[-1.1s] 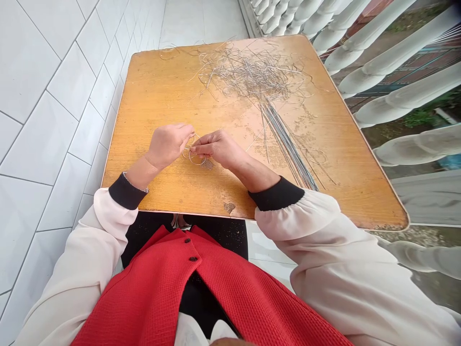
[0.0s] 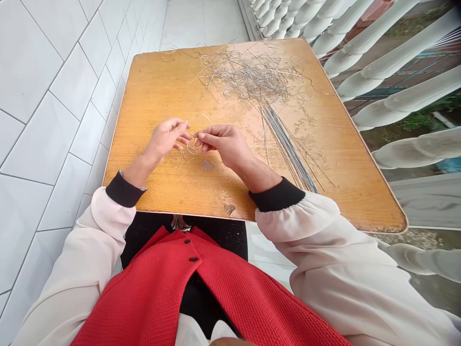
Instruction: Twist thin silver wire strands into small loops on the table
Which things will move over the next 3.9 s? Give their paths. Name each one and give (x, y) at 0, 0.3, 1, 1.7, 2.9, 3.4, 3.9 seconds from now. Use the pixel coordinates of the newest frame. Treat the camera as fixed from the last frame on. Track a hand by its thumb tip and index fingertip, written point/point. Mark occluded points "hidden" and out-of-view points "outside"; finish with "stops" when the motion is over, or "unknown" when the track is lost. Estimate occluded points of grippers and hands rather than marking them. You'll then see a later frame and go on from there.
thin looped silver wire: (192, 143) (194, 140) (199, 136) (198, 139) (200, 139) (199, 134) (201, 135)
left hand: (191, 124)/(191, 130) (191, 139)/(191, 137) (198, 132)/(196, 140) (194, 135)/(197, 141) (199, 139)/(199, 146) (198, 131)/(199, 138) (202, 132)/(202, 140)
right hand: (189, 134)/(196, 141) (190, 134)/(198, 137) (200, 125)/(205, 131) (197, 129)/(201, 131) (200, 126)/(214, 130) (200, 120)/(204, 124) (196, 120)/(203, 127)

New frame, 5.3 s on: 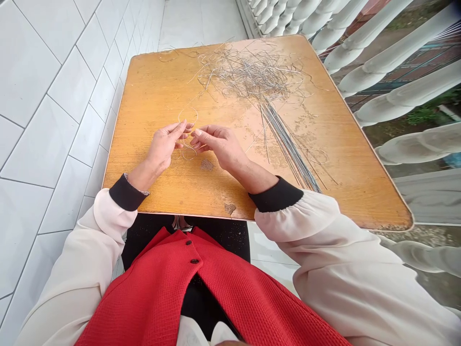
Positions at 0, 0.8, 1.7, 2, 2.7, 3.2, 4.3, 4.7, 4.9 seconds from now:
thin looped silver wire: (189, 136) (189, 141) (194, 136) (190, 140) (193, 137) (197, 138) stops
left hand: (189, 117)/(193, 129) (183, 105)/(188, 125) (196, 118)/(193, 134) (188, 111)/(188, 128) (190, 112)/(193, 132) (200, 129)/(194, 139) (194, 139)/(194, 141) (191, 136)/(191, 139) (192, 136)/(191, 139)
right hand: (187, 131)/(193, 141) (191, 121)/(194, 135) (195, 117)/(199, 132) (207, 104)/(200, 128) (197, 121)/(200, 127) (190, 138)/(195, 132) (207, 133)/(200, 127) (204, 131)/(202, 134) (202, 131)/(200, 129)

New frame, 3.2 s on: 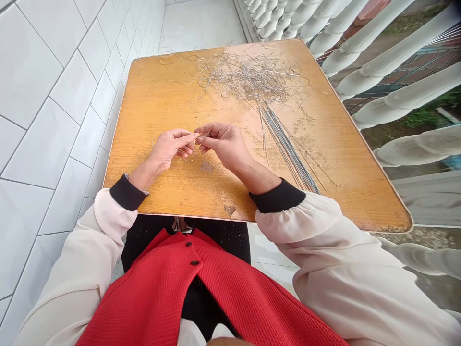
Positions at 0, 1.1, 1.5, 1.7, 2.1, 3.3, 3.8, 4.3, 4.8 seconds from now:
left hand: (200, 131)/(194, 141) (194, 141)/(194, 143) (191, 138)/(192, 141) (192, 138)/(191, 141) (195, 142)/(195, 146) (196, 120)/(194, 136) (191, 117)/(191, 136) (196, 126)/(195, 141) (192, 125)/(192, 134)
right hand: (190, 140)/(195, 134) (207, 135)/(200, 129) (204, 133)/(202, 136) (202, 133)/(200, 131) (201, 136)/(197, 140) (196, 128)/(200, 135) (200, 126)/(202, 131) (191, 139)/(197, 143) (193, 132)/(202, 139)

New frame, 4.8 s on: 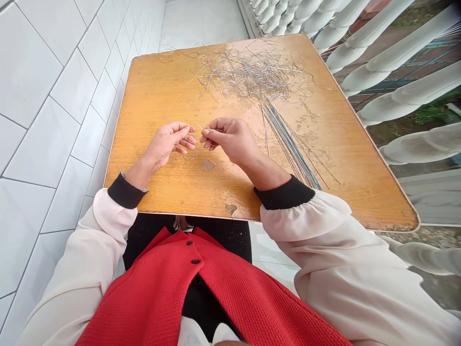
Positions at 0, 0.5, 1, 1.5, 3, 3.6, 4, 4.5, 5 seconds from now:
left hand: (193, 123)/(193, 133) (196, 135)/(195, 118) (194, 147)/(199, 132) (198, 138)/(194, 123) (196, 140)/(193, 136) (195, 145)/(197, 143) (199, 150)/(199, 151) (206, 136)/(201, 149) (204, 139)/(203, 148)
right hand: (194, 130)/(203, 137) (195, 129)/(204, 136) (191, 132)/(202, 138) (198, 125)/(206, 132) (188, 135)/(195, 141) (193, 128)/(202, 134) (192, 129)/(207, 137) (193, 126)/(206, 135) (194, 117)/(207, 139)

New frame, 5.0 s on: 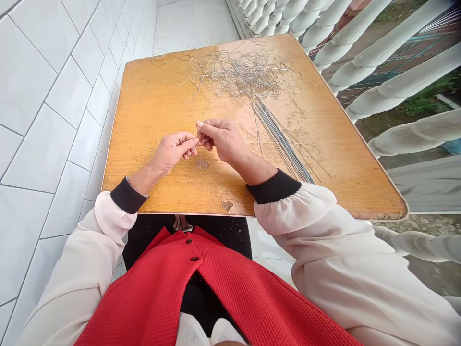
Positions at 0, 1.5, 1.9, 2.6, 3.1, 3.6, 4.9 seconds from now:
thin looped silver wire: (198, 139) (192, 129) (187, 138) (192, 133) (197, 136) (194, 133) (183, 139)
left hand: (198, 139)/(197, 148) (189, 132)/(192, 138) (196, 138)/(193, 144) (197, 137)/(193, 145) (197, 142)/(194, 150) (194, 137)/(194, 144) (179, 117)/(174, 129)
right hand: (187, 118)/(201, 139) (187, 121)/(196, 135) (193, 118)/(199, 129) (194, 123)/(198, 133) (196, 123)/(203, 131) (198, 109)/(198, 127) (189, 132)/(191, 137)

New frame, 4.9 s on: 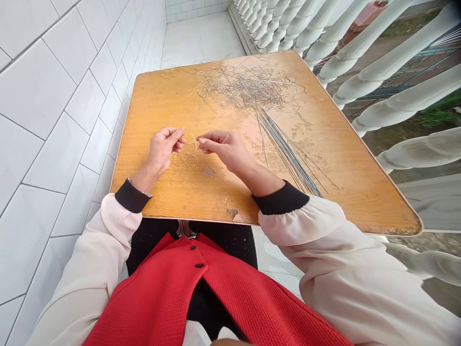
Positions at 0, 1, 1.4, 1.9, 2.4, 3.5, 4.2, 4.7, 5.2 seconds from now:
thin looped silver wire: (190, 146) (195, 147) (198, 142) (198, 143) (200, 143) (204, 149) (196, 153) (192, 146) (192, 149)
left hand: (187, 126)/(182, 137) (193, 139)/(196, 145) (192, 140)/(194, 148) (195, 138)/(199, 146) (196, 142)/(199, 147) (202, 156)/(202, 157) (198, 143)/(198, 147) (191, 137)/(190, 141) (192, 142)/(189, 136)
right hand: (196, 140)/(198, 145) (206, 120)/(203, 131) (198, 133)/(201, 137) (200, 134)/(203, 138) (195, 138)/(204, 143) (197, 138)/(208, 145) (188, 149)/(201, 153) (187, 147)/(195, 154) (189, 147)/(191, 151)

